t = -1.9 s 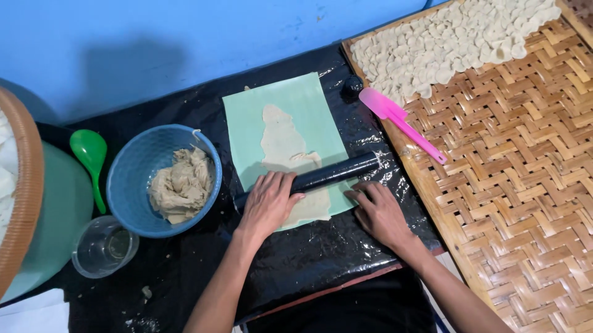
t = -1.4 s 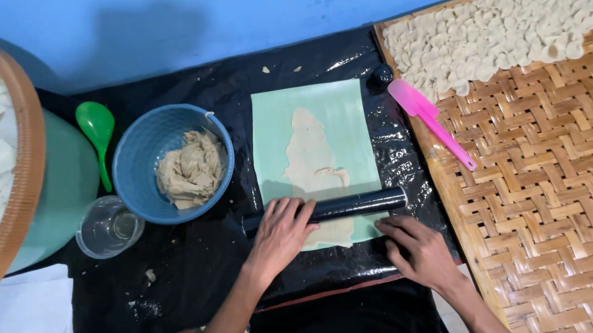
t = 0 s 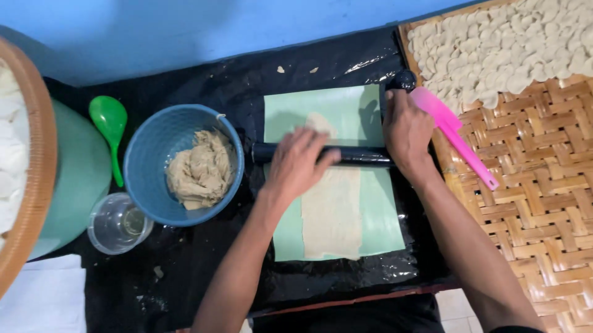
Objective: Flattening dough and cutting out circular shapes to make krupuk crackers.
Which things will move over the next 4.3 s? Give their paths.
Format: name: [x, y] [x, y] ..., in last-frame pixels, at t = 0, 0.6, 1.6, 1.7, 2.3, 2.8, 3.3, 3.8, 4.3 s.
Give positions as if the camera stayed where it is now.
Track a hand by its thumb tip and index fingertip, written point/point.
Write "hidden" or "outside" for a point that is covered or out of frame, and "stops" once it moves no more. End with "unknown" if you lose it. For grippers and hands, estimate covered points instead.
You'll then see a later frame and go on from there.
black rolling pin: [332, 155] [335, 190] [337, 178] [339, 171] [333, 154] [342, 197] [311, 199] [297, 177] [358, 170]
left hand: [331, 149]/[322, 129] [338, 208]/[331, 181] [320, 195]/[322, 168] [328, 179]/[320, 150] [330, 150]/[309, 119] [326, 221]/[320, 192] [308, 221]/[293, 199] [290, 203]/[278, 191] [326, 200]/[323, 185]
right hand: [390, 97]/[392, 101] [369, 198]/[375, 178] [366, 182]/[376, 161] [360, 174]/[367, 149] [358, 141]/[366, 109] [376, 228]/[378, 194] [449, 170]/[463, 159] [452, 164]/[475, 154] [364, 202]/[372, 186]

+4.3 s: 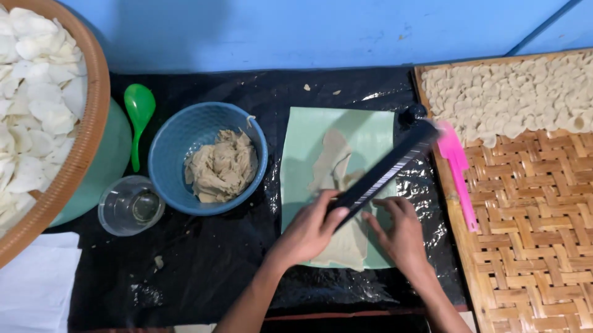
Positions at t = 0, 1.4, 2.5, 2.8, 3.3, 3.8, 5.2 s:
black rolling pin: [373, 181] [342, 189] [355, 192] [358, 218] [361, 234] [358, 197] [359, 211]
left hand: [342, 206]/[337, 193] [328, 206]/[324, 180] [346, 207]/[330, 173] [328, 245]/[333, 215] [336, 249]/[335, 220] [345, 178]/[328, 145] [331, 222]/[328, 191]
right hand: [371, 215]/[380, 201] [374, 199]/[371, 189] [377, 193]/[389, 163] [389, 237]/[395, 207] [377, 245]/[382, 219] [370, 179]/[376, 153] [368, 202]/[382, 177]

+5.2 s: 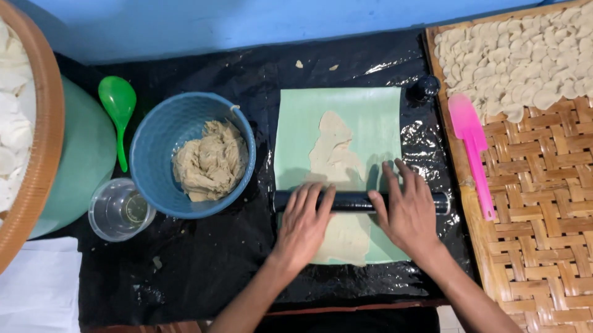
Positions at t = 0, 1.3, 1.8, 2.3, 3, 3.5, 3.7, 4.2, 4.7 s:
black rolling pin: [361, 202] [354, 164] [353, 148] [357, 180] [359, 183] [369, 215] [370, 224] [365, 222] [282, 201]
left hand: [332, 213]/[328, 181] [332, 177]/[312, 144] [331, 135]/[310, 105] [334, 208]/[320, 175] [332, 180]/[311, 148] [342, 259]/[327, 222] [351, 269]/[332, 227] [351, 240]/[341, 209] [282, 238]/[263, 224]
right hand: [371, 191]/[388, 163] [364, 153]/[378, 121] [362, 118]/[374, 86] [371, 193]/[382, 161] [375, 175]/[384, 143] [389, 246]/[398, 216] [380, 250]/[390, 215] [422, 192]/[440, 167] [469, 185]/[488, 177]

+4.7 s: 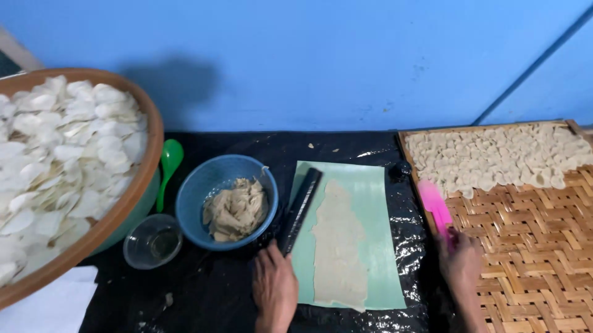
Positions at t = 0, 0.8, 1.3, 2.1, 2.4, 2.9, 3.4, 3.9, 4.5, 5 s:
black rolling pin: [293, 224] [274, 222] stops
pink spatula: [441, 222] [291, 252] [217, 231] [215, 214] [221, 204] [224, 196] [218, 207] [271, 234] [333, 250] [308, 248]
small piece of dough: hidden hidden hidden hidden hidden hidden [267, 178] [306, 195] [384, 242] [369, 239]
left hand: [289, 256]/[273, 242] [293, 255]/[287, 250] [228, 214]/[221, 218] [237, 199]/[231, 207] [241, 185]/[238, 194] [256, 184]/[245, 188] [244, 187]/[235, 195] [279, 225]/[276, 225] [330, 256]/[356, 240] [314, 252]/[334, 236]
right hand: [441, 234]/[454, 228] [299, 274]/[302, 260] [276, 180]/[281, 173] [267, 205]/[272, 204] [268, 197]/[276, 198] [266, 196]/[274, 196] [268, 195]/[274, 195] [353, 266]/[355, 244] [388, 275]/[394, 260] [377, 274]/[384, 261]

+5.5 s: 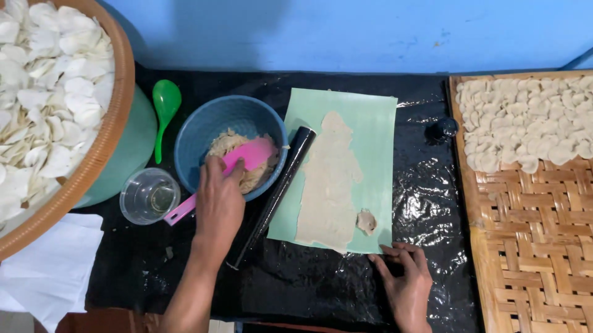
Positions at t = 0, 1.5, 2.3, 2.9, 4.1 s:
black rolling pin: [272, 197] [357, 234] [356, 239] [355, 260] [360, 201]
left hand: [230, 183]/[239, 156] [349, 242]/[345, 207] [348, 244]/[343, 206] [336, 264]/[345, 244] [358, 171]/[346, 146]
right hand: [375, 257]/[386, 246] [404, 225]/[416, 197] [390, 241]/[417, 211] [396, 278]/[411, 251] [414, 153]/[424, 141]

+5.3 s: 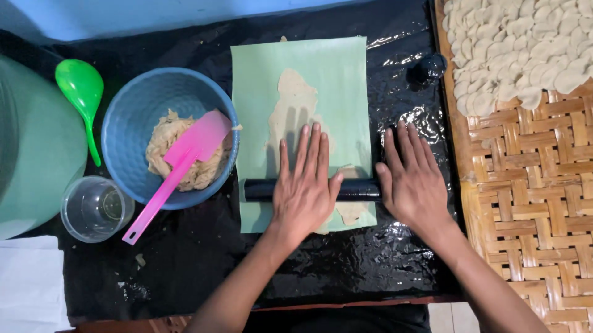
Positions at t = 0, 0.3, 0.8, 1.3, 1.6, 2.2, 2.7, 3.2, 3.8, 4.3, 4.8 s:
black rolling pin: [341, 190] [339, 218] [340, 230] [340, 194] [343, 175] [340, 179] [340, 165] [345, 172] [346, 193] [341, 199] [339, 193]
light green plastic sheet: [303, 134] [303, 134] [303, 134] [303, 134] [303, 134] [303, 134] [303, 134] [320, 130] [317, 122] [307, 119] [307, 119]
long flattened dough sheet: [299, 150] [299, 150] [299, 150] [299, 150] [299, 150] [299, 150] [299, 150] [313, 144] [310, 135] [302, 132] [302, 132]
small piece of dough: [350, 202] [350, 202] [350, 202] [350, 202] [350, 202] [350, 202] [350, 202] [354, 196] [357, 176] [349, 175] [349, 175]
left hand: [341, 176]/[321, 135] [339, 232]/[324, 193] [323, 243]/[331, 216] [344, 192]/[321, 150] [345, 156]/[321, 112] [344, 150]/[317, 109] [337, 123]/[325, 97] [317, 177]/[330, 156] [334, 208]/[330, 178] [331, 206]/[314, 163] [329, 194]/[311, 153]
right hand: [380, 167]/[389, 132] [379, 222]/[395, 185] [395, 244]/[401, 213] [378, 187]/[391, 151] [378, 152]/[387, 117] [374, 148]/[384, 114] [355, 97]/[375, 52] [389, 92]/[397, 86] [380, 97]/[397, 58] [374, 184]/[393, 148] [373, 176]/[393, 140]

